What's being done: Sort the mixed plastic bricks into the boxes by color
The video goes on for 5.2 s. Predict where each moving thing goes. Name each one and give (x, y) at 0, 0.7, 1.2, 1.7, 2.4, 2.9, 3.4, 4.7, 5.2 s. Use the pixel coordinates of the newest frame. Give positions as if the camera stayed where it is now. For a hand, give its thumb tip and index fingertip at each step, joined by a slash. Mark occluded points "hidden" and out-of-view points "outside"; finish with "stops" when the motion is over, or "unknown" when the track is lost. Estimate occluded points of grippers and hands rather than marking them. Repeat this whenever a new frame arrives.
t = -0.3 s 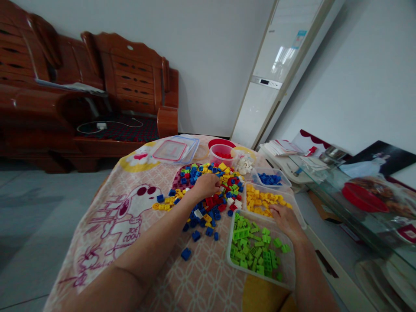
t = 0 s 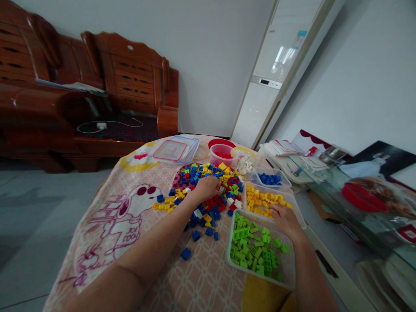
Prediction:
left hand: (218, 193)/(216, 191) (243, 201)/(249, 197) (229, 190)/(235, 190) (223, 195)/(226, 194) (222, 197)/(227, 196) (222, 197)/(228, 196) (237, 197)/(242, 196) (218, 188)/(223, 184) (235, 192)/(237, 191)

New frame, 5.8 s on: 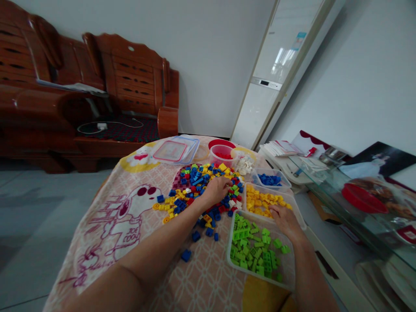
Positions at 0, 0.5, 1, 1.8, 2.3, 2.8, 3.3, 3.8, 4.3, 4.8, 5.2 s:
left hand: (227, 187)/(232, 186) (219, 189)/(221, 185) (218, 192)/(222, 190) (221, 186)/(222, 187) (243, 203)/(250, 199) (221, 183)/(226, 182) (218, 190)/(222, 190) (223, 188)/(225, 184) (243, 203)/(248, 198) (233, 191)/(239, 186) (219, 189)/(221, 190)

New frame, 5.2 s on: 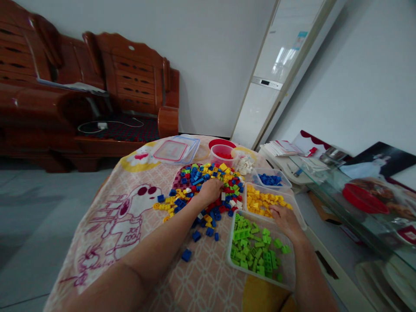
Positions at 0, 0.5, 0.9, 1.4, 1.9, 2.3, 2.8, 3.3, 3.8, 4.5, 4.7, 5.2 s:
left hand: (220, 189)/(221, 189) (227, 189)/(230, 187) (242, 203)/(250, 199) (241, 203)/(250, 203) (241, 205)/(248, 208) (241, 205)/(248, 208) (209, 191)/(210, 191) (214, 195)/(218, 190) (207, 184)/(211, 185) (213, 188)/(215, 187) (235, 195)/(237, 191) (225, 192)/(227, 190)
right hand: (272, 210)/(266, 212) (273, 209)/(267, 209) (272, 209)/(266, 209) (266, 205)/(259, 202) (255, 207)/(251, 210) unknown

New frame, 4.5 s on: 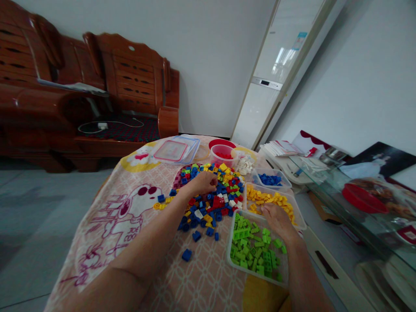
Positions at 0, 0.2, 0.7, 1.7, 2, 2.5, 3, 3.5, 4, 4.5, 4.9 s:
left hand: (213, 188)/(215, 187) (235, 195)/(237, 191) (225, 192)/(227, 190) (208, 191)/(211, 194) (211, 193)/(214, 195) (214, 191)/(214, 193) (234, 196)/(238, 195) (234, 196)/(238, 194) (208, 198)/(206, 202) (211, 186)/(214, 186) (205, 250)/(215, 254)

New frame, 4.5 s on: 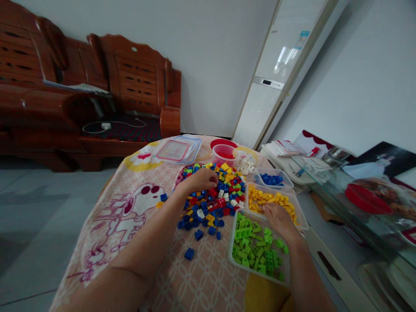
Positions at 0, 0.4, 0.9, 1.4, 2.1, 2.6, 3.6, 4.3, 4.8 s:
left hand: (213, 185)/(216, 186) (207, 249)/(217, 253) (202, 231)/(213, 235) (218, 182)/(222, 183) (221, 193)/(224, 192) (239, 199)/(243, 196) (215, 195)/(218, 194) (241, 197)/(243, 195) (241, 200)/(247, 197)

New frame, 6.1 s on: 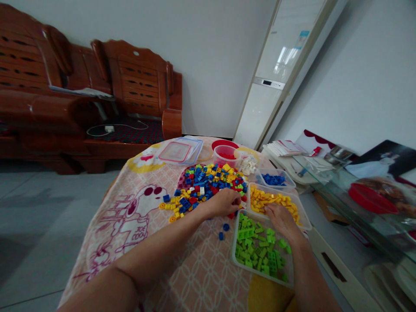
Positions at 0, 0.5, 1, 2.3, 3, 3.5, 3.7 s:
pile of mixed plastic bricks: (208, 189) (208, 189) (212, 194) (216, 190) stops
small yellow brick: (239, 206) (254, 201) hidden hidden hidden hidden hidden
left hand: (237, 207)/(238, 208) (250, 205)/(259, 199) (210, 195)/(211, 176) (227, 190)/(232, 175) (206, 227)/(208, 201) (219, 195)/(226, 183) (225, 185)/(232, 174)

